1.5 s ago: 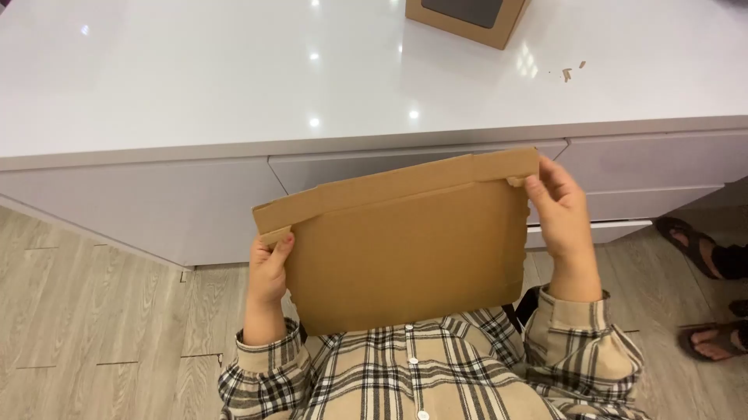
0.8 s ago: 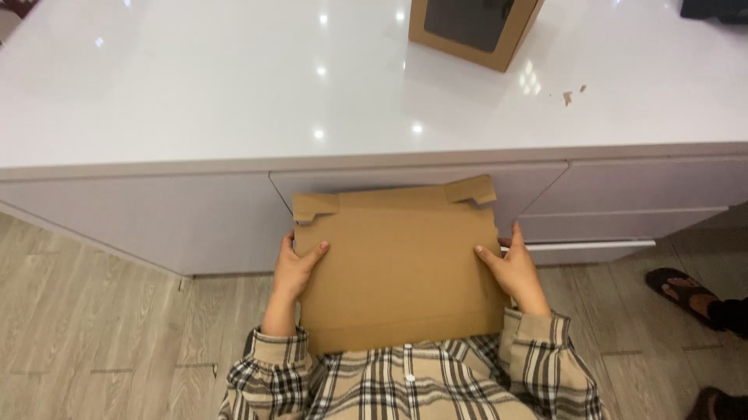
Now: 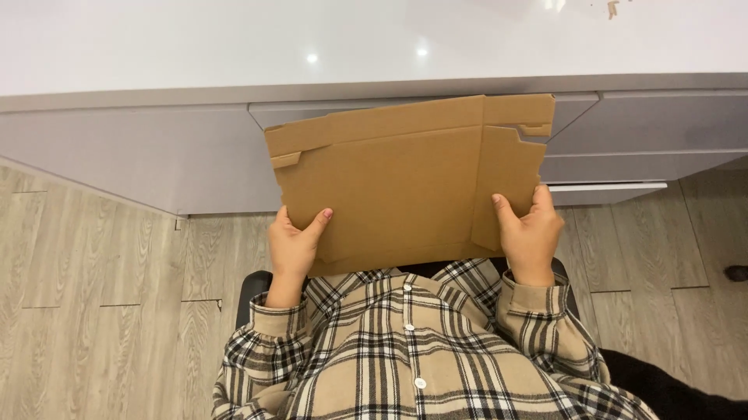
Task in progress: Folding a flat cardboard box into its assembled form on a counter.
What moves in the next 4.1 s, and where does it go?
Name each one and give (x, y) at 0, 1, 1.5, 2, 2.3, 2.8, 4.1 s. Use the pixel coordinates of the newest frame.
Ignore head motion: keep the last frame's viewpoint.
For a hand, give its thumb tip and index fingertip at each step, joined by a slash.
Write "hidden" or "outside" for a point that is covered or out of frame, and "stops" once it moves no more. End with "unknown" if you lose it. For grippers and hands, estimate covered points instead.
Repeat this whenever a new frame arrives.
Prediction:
flat brown cardboard box blank with flaps: (403, 190) (407, 197) (412, 201) (420, 209) (426, 197) (424, 199) (419, 211)
left hand: (333, 209)/(313, 206) (328, 242)/(322, 184) (331, 260)/(335, 188) (354, 267)/(354, 195) (329, 221)/(338, 203) (319, 209)/(324, 215) (368, 293)/(371, 270)
right hand: (498, 197)/(517, 198) (527, 227)/(481, 208) (549, 232)/(512, 198) (537, 223)/(510, 183) (551, 227)/(515, 185) (546, 242)/(516, 203) (547, 235)/(502, 196)

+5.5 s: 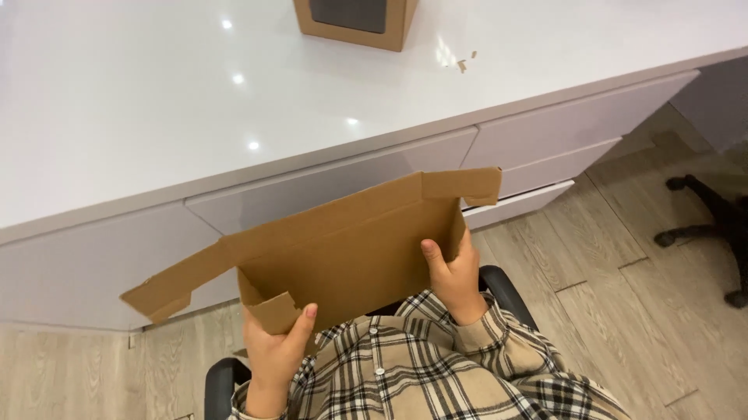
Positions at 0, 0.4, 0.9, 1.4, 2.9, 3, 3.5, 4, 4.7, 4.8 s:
flat brown cardboard box blank with flaps: (348, 259) (332, 252) (353, 184) (325, 190) (323, 180) (325, 180) (325, 182) (311, 200) (320, 200) (312, 199)
left hand: (313, 306)/(293, 309) (276, 284)/(260, 274) (265, 263)/(216, 238) (252, 273)/(215, 264) (257, 291)/(316, 285) (246, 328)/(298, 270) (247, 311)/(283, 264) (307, 311)/(298, 273) (306, 303)/(261, 284) (293, 297)/(227, 294)
right hand: (427, 242)/(446, 208) (394, 235)/(411, 201) (436, 202)/(435, 201) (471, 199)/(448, 184) (442, 228)/(415, 216) (439, 230)/(415, 218) (457, 228)/(416, 217) (410, 245)/(398, 216) (415, 239)/(400, 220) (417, 247)/(416, 206)

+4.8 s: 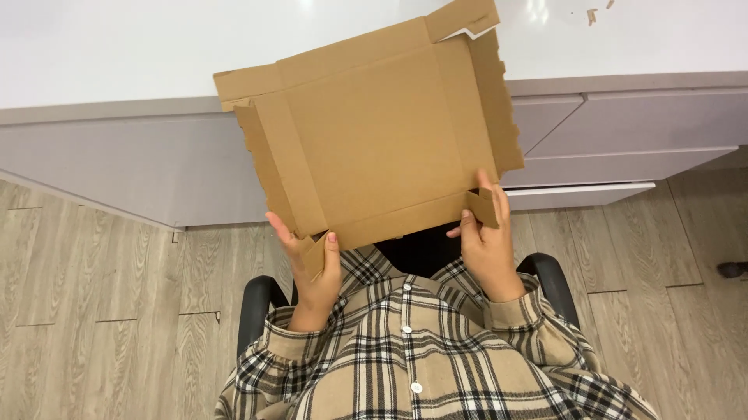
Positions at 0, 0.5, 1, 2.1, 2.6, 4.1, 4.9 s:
flat brown cardboard box blank with flaps: (374, 138) (396, 134) (434, 187) (364, 194) (392, 195) (389, 108) (391, 116)
left hand: (333, 235)/(272, 216) (340, 238)/(288, 210) (306, 245)/(227, 178) (292, 219)/(282, 185) (287, 245)/(314, 195) (280, 239)/(319, 190) (306, 211)/(308, 208)
right hand: (473, 215)/(485, 171) (472, 206)/(501, 171) (565, 165)/(581, 154) (461, 215)/(454, 180) (483, 185)/(469, 188) (504, 155)/(504, 111) (579, 188)/(499, 147)

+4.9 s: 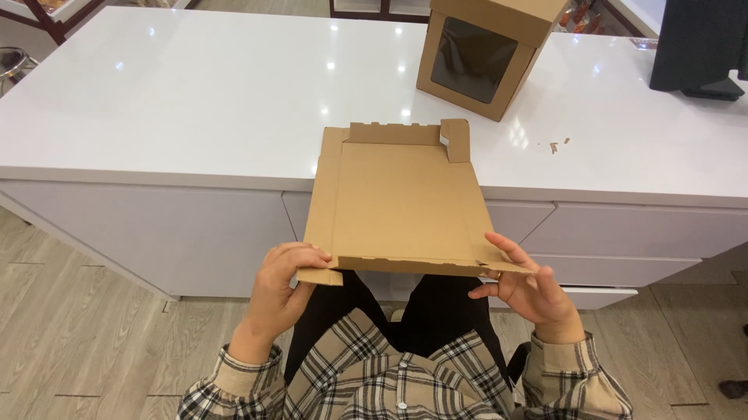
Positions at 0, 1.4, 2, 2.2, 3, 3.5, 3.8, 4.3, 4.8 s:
flat brown cardboard box blank with flaps: (402, 202) (401, 220) (401, 225) (403, 242) (397, 277) (397, 278) stops
left hand: (325, 271)/(328, 268) (306, 268)/(309, 268) (357, 296)/(362, 290) (363, 327)/(374, 319) (395, 350)/(390, 328) (405, 370)/(381, 344) (401, 372)/(387, 369) (362, 382)/(352, 325) (367, 349)/(347, 330)
right hand: (552, 269)/(486, 235) (484, 304)/(488, 294) (474, 312)/(476, 306) (472, 347)/(460, 331) (414, 346)/(427, 332) (432, 353)/(427, 336) (430, 360)/(447, 371) (465, 369)/(441, 341) (461, 315)/(466, 310)

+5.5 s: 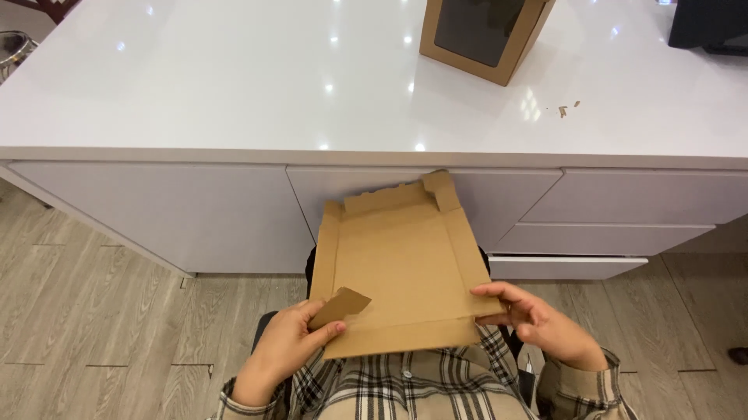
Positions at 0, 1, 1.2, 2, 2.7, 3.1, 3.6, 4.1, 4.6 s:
flat brown cardboard box blank with flaps: (395, 271) (391, 291) (394, 291) (392, 284) stops
left hand: (343, 323)/(343, 302) (369, 332)/(372, 338) (365, 329)/(371, 343) (378, 325)/(370, 323) (378, 328)/(376, 338) (375, 331)/(371, 327) (375, 347)/(374, 339) (377, 317)/(372, 322) (381, 330)/(366, 350)
right hand: (520, 326)/(475, 291) (469, 325)/(455, 337) (464, 334)/(450, 340) (432, 311)/(436, 327) (444, 317)/(430, 321) (452, 312)/(441, 319) (460, 321)/(470, 334) (440, 306)/(438, 300) (437, 320)/(436, 323)

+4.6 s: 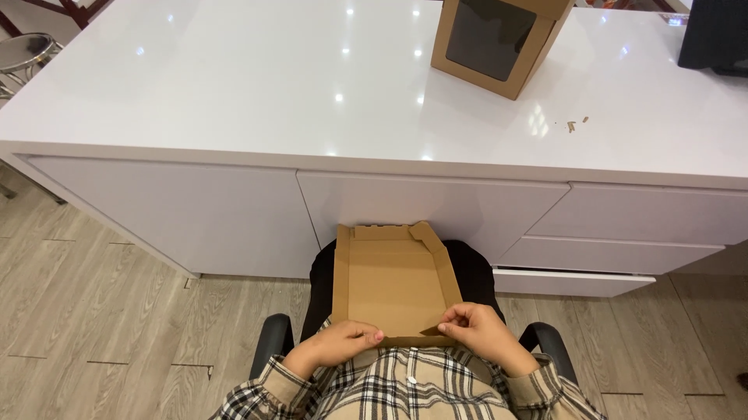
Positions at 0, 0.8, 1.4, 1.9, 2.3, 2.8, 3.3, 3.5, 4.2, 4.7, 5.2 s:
flat brown cardboard box blank with flaps: (393, 289) (395, 282) (409, 297) (440, 306) (442, 310) (442, 320) (435, 320) (430, 315) (434, 245) (404, 217) (400, 219)
left hand: (383, 335)/(368, 354) (411, 338)/(404, 343) (298, 374)/(316, 384) (319, 313)/(316, 249) (363, 350)/(319, 250) (363, 355)/(352, 277) (365, 360)/(339, 282) (349, 351)/(305, 285) (300, 268)/(319, 229) (316, 262)/(320, 237) (331, 262)/(326, 236)
right hand: (439, 327)/(438, 331) (480, 289)/(474, 275) (452, 312)/(514, 237) (526, 293)/(552, 240) (506, 302)/(551, 241) (510, 309)/(548, 250) (516, 307)/(555, 250) (516, 305)/(578, 249) (553, 272)/(551, 282) (524, 268)/(492, 248) (474, 270)/(483, 228)

